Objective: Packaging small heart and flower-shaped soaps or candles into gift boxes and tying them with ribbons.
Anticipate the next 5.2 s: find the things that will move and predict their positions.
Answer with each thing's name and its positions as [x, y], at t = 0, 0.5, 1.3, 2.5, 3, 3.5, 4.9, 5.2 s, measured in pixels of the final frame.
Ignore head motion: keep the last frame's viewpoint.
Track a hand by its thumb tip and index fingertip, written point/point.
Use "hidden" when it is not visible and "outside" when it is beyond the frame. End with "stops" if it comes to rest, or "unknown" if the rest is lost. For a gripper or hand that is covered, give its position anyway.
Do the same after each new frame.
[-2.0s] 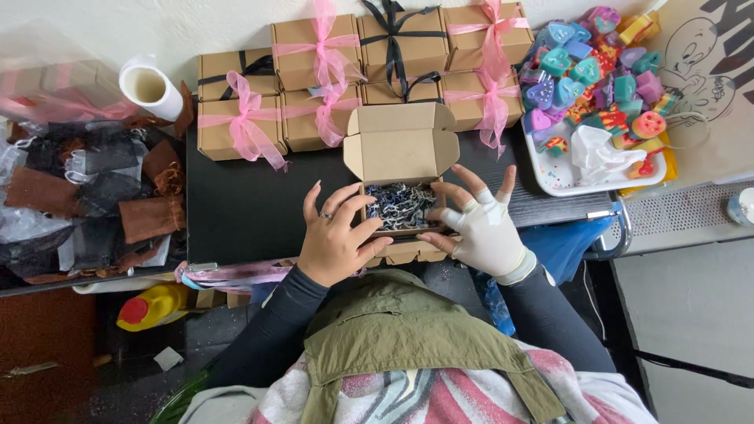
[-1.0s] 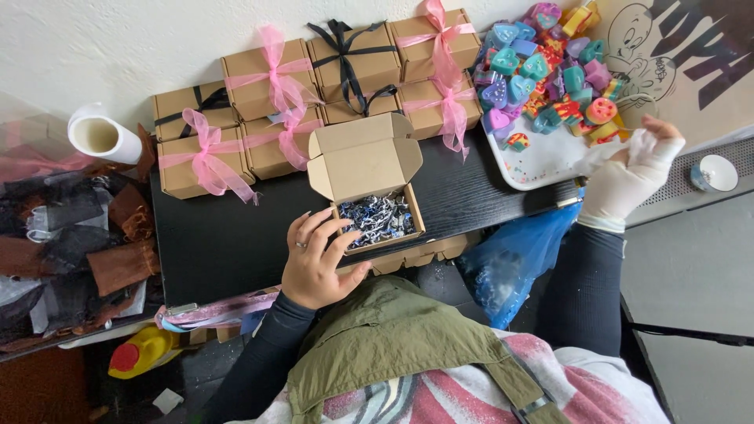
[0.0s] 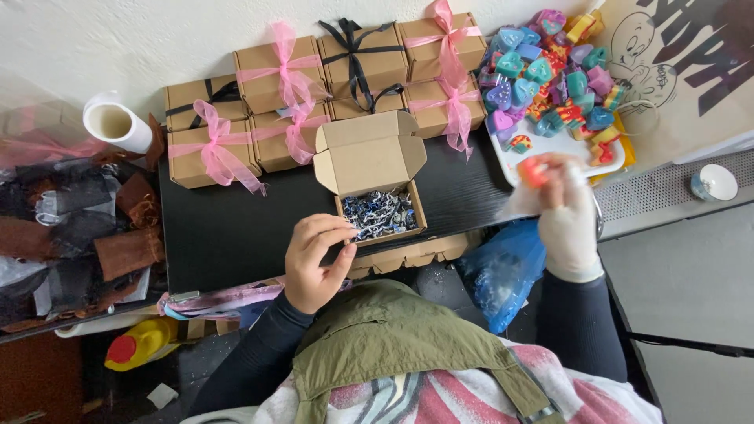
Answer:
white wiping cloth: [522, 203] [434, 259] [408, 289] [420, 268] [431, 264] [531, 143] [465, 223] [380, 251]
round orange and red soap: [533, 172] [404, 255] hidden [410, 256] [401, 254] [300, 219] stops
purple heart-shaped soap: [502, 120] [502, 120] [502, 120] [502, 120] [502, 120] [502, 120] [395, 262] [385, 257]
left hand: [356, 247]/[353, 235] [401, 269]/[404, 219] [398, 268]/[396, 238] [406, 282]/[410, 239] [406, 270]/[401, 228] [317, 231]/[294, 209] [383, 274]/[396, 234] [372, 259]/[368, 215]
right hand: [546, 170]/[534, 166] [424, 259]/[419, 211] [391, 298]/[378, 274] [424, 263]/[402, 253] [415, 261]/[419, 264] [510, 142]/[525, 132] [458, 214]/[463, 205] [386, 274]/[390, 239]

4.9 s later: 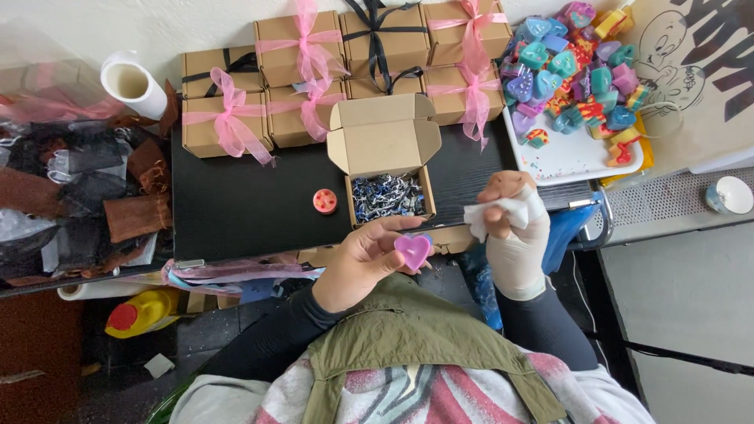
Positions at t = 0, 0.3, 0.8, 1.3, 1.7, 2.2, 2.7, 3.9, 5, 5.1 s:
white wiping cloth: [497, 213] [411, 232] [427, 241] [413, 271] [422, 240] [436, 271] [524, 191] [504, 219] [424, 244] [433, 244]
purple heart-shaped soap: [412, 250] [403, 244] [401, 241] [377, 222] [420, 247] [422, 251] [334, 215] [301, 204] stops
blue heart-shaped soap: hidden hidden hidden hidden hidden hidden hidden [462, 208] [401, 255] [401, 248]
left hand: [403, 259]/[418, 221] [393, 244]/[390, 200] [399, 254]/[400, 209] [380, 243]/[372, 199] [420, 257]/[422, 226] [419, 265]/[426, 230] [344, 226]/[333, 198] [355, 245]/[365, 206] [401, 274]/[398, 214] [404, 269]/[404, 218]
right hand: [486, 205]/[491, 197] [409, 259]/[414, 225] [409, 247]/[430, 238] [407, 272]/[405, 264] [445, 247]/[405, 220] [442, 256]/[410, 245] [521, 176]/[502, 184] [463, 232]/[478, 191] [411, 264]/[422, 262] [415, 256]/[427, 257]

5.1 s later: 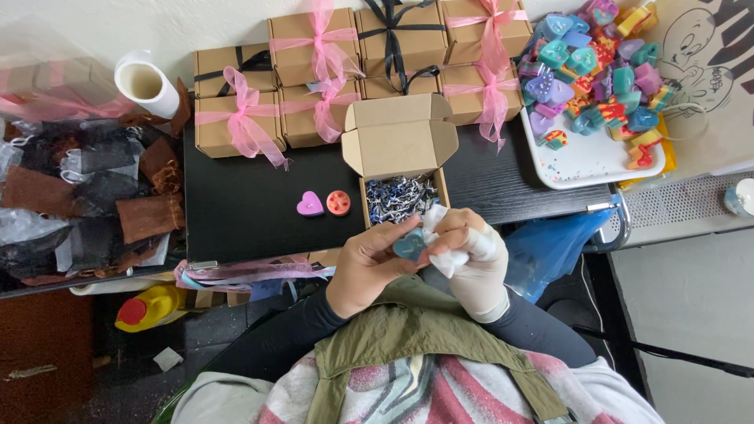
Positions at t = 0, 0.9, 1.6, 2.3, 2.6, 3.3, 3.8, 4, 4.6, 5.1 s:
white wiping cloth: [443, 241] [418, 254] [513, 187] [602, 144] [594, 156] stops
blue heart-shaped soap: [410, 245] [427, 259] [373, 232] [299, 216] [306, 208] stops
sheer black drawstring pouch: hidden hidden hidden hidden hidden [106, 167] [112, 155] [54, 156] hidden hidden
left hand: [412, 267]/[413, 215] [437, 283]/[442, 240] [390, 251]/[375, 211] [308, 227]/[292, 204] [314, 221]/[297, 196] [133, 182]/[109, 168] [119, 183]/[118, 172] [80, 165]/[69, 167] [135, 182]/[110, 163] [67, 158]/[63, 155]
right hand: [423, 254]/[436, 255] [442, 268]/[407, 238] [523, 188]/[518, 175] [572, 165]/[579, 163] [446, 214]/[457, 198] [420, 228]/[434, 208] stops

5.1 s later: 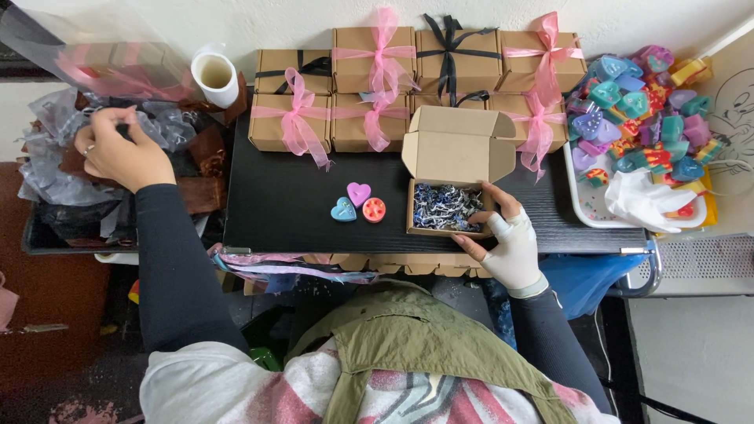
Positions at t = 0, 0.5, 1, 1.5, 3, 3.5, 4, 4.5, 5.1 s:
sheer grey drawstring pouch: hidden hidden [160, 115] [267, 146] [431, 301] [424, 313] [418, 306] [415, 316] [424, 332]
sheer grey drawstring pouch: hidden hidden hidden [247, 190] [386, 301] [393, 309] [389, 304] [386, 312] [372, 323]
left hand: [130, 122]/[127, 119] [190, 148]/[158, 132] [136, 112]/[133, 116] [237, 137]/[243, 146] [409, 259]/[419, 252] [424, 292]/[421, 281] [420, 283]/[413, 271] [421, 292]/[421, 268] [414, 310]/[420, 286]
right hand: [456, 240]/[473, 221] [457, 239]/[474, 221] [456, 240]/[472, 221] [464, 242]/[477, 222] [431, 292]/[443, 270] [424, 302]/[437, 282] [417, 301]/[423, 268] [421, 303]/[447, 283] [432, 308]/[444, 289]

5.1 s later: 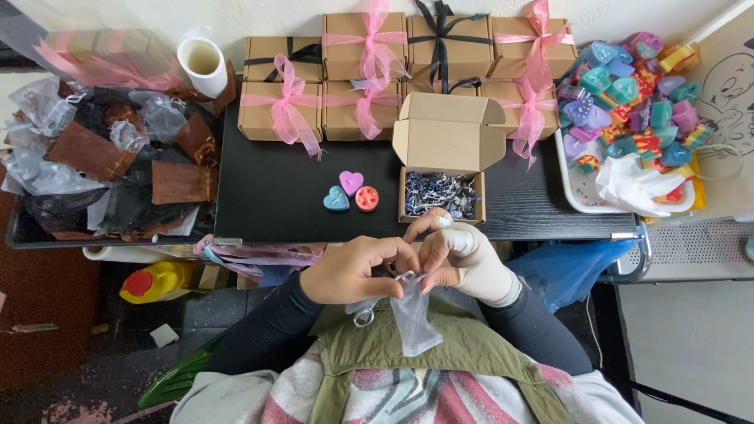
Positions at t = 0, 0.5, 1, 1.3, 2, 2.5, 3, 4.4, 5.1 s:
blue heart-shaped soap: [336, 199] [336, 199] [336, 199] [336, 199] [361, 217] [379, 230] [399, 251] [409, 284] [407, 273]
sheer grey drawstring pouch: [413, 318] [394, 300] [405, 304] [377, 284] [298, 235] [348, 238] [394, 252] [418, 274] [410, 273]
sheer grey drawstring pouch: [362, 310] [361, 280] [346, 316] [340, 314] [298, 278] [337, 289] [375, 299] [379, 292] [382, 289]
left hand: [403, 296]/[410, 272] [393, 259]/[366, 239] [389, 309]/[419, 268] [389, 307]/[400, 280] [314, 238]/[301, 223] [358, 248]/[351, 224] [406, 278]/[402, 249] [392, 230]/[421, 221] [403, 215]/[427, 231]
right hand: [421, 293]/[433, 274] [409, 294]/[417, 275] [393, 282]/[410, 266] [395, 276]/[405, 268] [338, 207]/[312, 191] [378, 250]/[369, 209] [404, 292]/[392, 236] [454, 278]/[472, 262] [469, 285]/[467, 259]

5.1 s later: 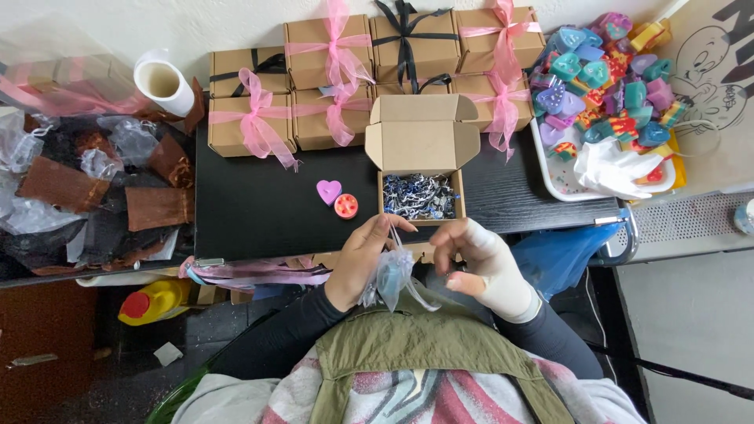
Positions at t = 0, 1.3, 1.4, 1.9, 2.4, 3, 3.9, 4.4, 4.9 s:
round orange and red soap: [345, 206] [345, 206] [345, 206] [345, 206] [345, 206] [345, 206] [345, 206] [345, 202] [385, 239]
blue heart-shaped soap: [392, 274] [401, 177] [405, 181] [408, 187] [399, 188] stops
sheer grey drawstring pouch: [394, 274] [400, 182] [404, 182] [408, 189] [396, 193] stops
sheer grey drawstring pouch: [369, 293] [374, 226] [380, 229] [386, 233] hidden hidden [301, 256] [322, 271] [346, 286]
left hand: [382, 218]/[410, 230] [391, 182]/[389, 166] [396, 184]/[394, 171] [395, 190]/[390, 185] [405, 246]/[375, 226] [388, 204]/[386, 204] [321, 214]/[311, 187] [352, 224]/[341, 187] [390, 261]/[386, 217]
right hand: [450, 282]/[447, 255] [397, 217]/[403, 196] [397, 220]/[404, 196] [397, 224]/[404, 209] [408, 242]/[420, 210] [410, 233]/[421, 211] [375, 247]/[382, 205] [391, 245]/[408, 211] [405, 249]/[400, 207]

